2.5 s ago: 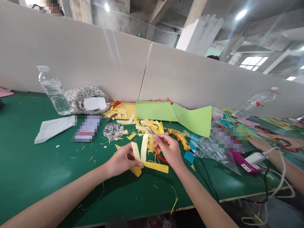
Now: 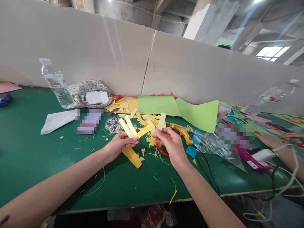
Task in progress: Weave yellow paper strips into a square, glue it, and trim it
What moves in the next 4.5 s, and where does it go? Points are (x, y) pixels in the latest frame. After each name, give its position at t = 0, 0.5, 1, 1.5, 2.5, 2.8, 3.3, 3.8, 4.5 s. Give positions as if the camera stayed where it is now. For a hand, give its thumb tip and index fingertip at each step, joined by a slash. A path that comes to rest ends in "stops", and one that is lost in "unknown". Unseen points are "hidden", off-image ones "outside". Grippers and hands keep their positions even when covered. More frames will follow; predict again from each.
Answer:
woven bunch of yellow paper strips: (133, 130) (134, 131) (134, 130) (135, 130) (134, 130) (134, 131) (135, 133) (139, 138) (139, 139)
folded pale yellow paper strip: (160, 125) (160, 123) (160, 126) (167, 122) (154, 122) (150, 124) (144, 132) (147, 145) (148, 146)
left hand: (138, 139)/(138, 137) (138, 139)/(138, 137) (138, 140)/(138, 137) (138, 140)/(138, 137) (139, 140)/(139, 135) (138, 140)/(139, 134) (140, 143)/(141, 137) (144, 150)/(145, 141) (145, 151)/(146, 147)
right hand: (157, 129)/(158, 130) (159, 132)/(159, 128) (159, 135)/(160, 130) (165, 134)/(166, 129) (154, 139)/(153, 135) (150, 140)/(150, 138) (144, 142)/(147, 141) (151, 147)/(154, 138) (145, 140)/(149, 144)

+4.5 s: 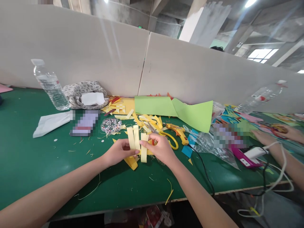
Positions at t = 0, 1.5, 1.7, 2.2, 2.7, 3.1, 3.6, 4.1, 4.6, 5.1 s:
woven bunch of yellow paper strips: (135, 140) (136, 138) (136, 139) (135, 139) (135, 139) (135, 138) (135, 139) (121, 124) (118, 122) (132, 134)
folded pale yellow paper strip: (144, 147) (143, 139) (142, 138) (140, 137) (140, 138) (140, 137) (140, 140) (124, 122) (121, 120) (136, 133)
dark yellow paper strip: (130, 161) (130, 161) (130, 161) (130, 161) (130, 161) (130, 161) (130, 161) (130, 161) (140, 136) hidden
left hand: (140, 152)/(142, 148) (141, 152)/(141, 144) (140, 152)/(141, 145) (140, 151)/(140, 144) (140, 151)/(140, 144) (139, 150)/(139, 142) (140, 153)/(139, 144) (129, 133)/(126, 129) (126, 130)/(122, 125) (137, 147)/(136, 138)
right hand: (141, 141)/(145, 145) (142, 146)/(144, 136) (140, 144)/(143, 136) (141, 145)/(144, 135) (141, 146)/(143, 135) (141, 145)/(143, 134) (140, 144)/(145, 134) (141, 139)/(143, 141) (143, 151)/(148, 149) (150, 136)/(150, 132)

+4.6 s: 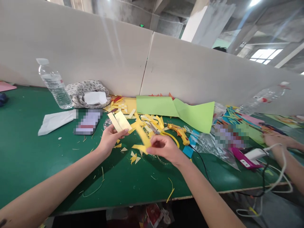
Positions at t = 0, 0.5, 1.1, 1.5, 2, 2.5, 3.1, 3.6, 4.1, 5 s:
woven bunch of yellow paper strips: (121, 122) (135, 134) (141, 142) (141, 144) (142, 148) (142, 152) (135, 149) (137, 138) (144, 146) (144, 153)
folded pale yellow paper strip: (124, 120) (139, 133) (147, 145) (148, 157) (145, 162) (141, 166) (135, 160) (142, 138) (150, 147) (149, 158)
left hand: (129, 129)/(125, 125) (140, 147)/(138, 138) (141, 156)/(142, 146) (143, 157)/(143, 148) (142, 161)/(143, 153) (141, 158)/(138, 148) (137, 149)/(134, 138) (142, 152)/(142, 142) (143, 157)/(143, 149) (141, 148)/(138, 143)
right hand: (146, 150)/(151, 148) (152, 136)/(152, 132) (149, 142)/(153, 137) (145, 142)/(147, 142) (141, 149)/(144, 133) (142, 152)/(136, 154) (137, 158)/(132, 159) (145, 143)/(147, 133) (146, 143)/(150, 132) (146, 140)/(147, 134)

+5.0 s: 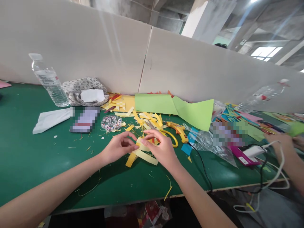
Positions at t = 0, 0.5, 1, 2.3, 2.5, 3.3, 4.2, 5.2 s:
woven bunch of yellow paper strips: (142, 151) (141, 152) (140, 152) (138, 153) (139, 152) (140, 150) (133, 131) (142, 135)
folded pale yellow paper strip: (147, 156) (146, 157) (145, 157) (144, 157) (144, 157) (143, 156) (134, 135) (146, 134)
left hand: (139, 146)/(135, 141) (140, 149)/(133, 144) (139, 146)/(132, 142) (138, 144)/(140, 138) (137, 144)/(139, 136) (138, 144)/(139, 137) (128, 128)/(126, 122) (135, 136)/(132, 131)
right hand: (144, 138)/(144, 132) (140, 140)/(142, 146) (140, 140)/(141, 146) (140, 143)/(140, 143) (139, 146)/(141, 142) (140, 144)/(141, 138) (128, 144)/(128, 145) (136, 141)/(135, 137)

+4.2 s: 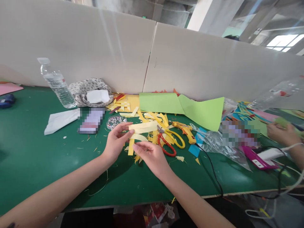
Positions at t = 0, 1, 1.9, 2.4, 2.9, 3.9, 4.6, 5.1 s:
woven bunch of yellow paper strips: (139, 133) (148, 137) (153, 137) (150, 138) (149, 139) (142, 140) (143, 145) (143, 142)
folded pale yellow paper strip: (140, 137) (152, 136) (159, 136) (157, 136) (155, 138) (148, 137) (148, 144) (148, 142)
left hand: (134, 130)/(132, 124) (141, 138)/(137, 133) (146, 148)/(146, 147) (145, 146)/(143, 148) (146, 153)/(144, 150) (145, 148)/(146, 146) (148, 158)/(145, 151) (148, 154)/(145, 148)
right hand: (135, 146)/(134, 147) (142, 143)/(141, 138) (150, 146)/(147, 142) (148, 148)/(146, 144) (148, 147)/(147, 148) (148, 150)/(150, 149) (145, 149)/(157, 153) (146, 146)/(158, 151)

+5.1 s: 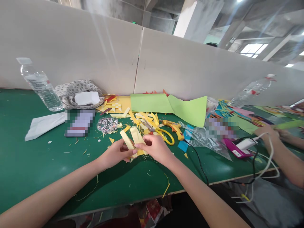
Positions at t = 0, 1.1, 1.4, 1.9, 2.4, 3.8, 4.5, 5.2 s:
woven bunch of yellow paper strips: (133, 141) (136, 140) (135, 139) (139, 140) (140, 137) (135, 137) (134, 137) (133, 140)
folded pale yellow paper strip: (139, 139) hidden hidden (144, 139) (145, 137) (140, 140) (139, 140) (139, 143)
left hand: (138, 151)/(136, 146) (137, 152)/(133, 135) (136, 151)/(133, 137) (137, 151)/(137, 145) (138, 148)/(138, 141) (138, 148)/(134, 138) (137, 149)/(133, 137) (137, 148)/(135, 136)
right hand: (136, 144)/(148, 147) (136, 142)/(141, 145) (136, 143)/(143, 147) (139, 145)/(142, 146) (139, 142)/(138, 138) (139, 147)/(140, 148) stops

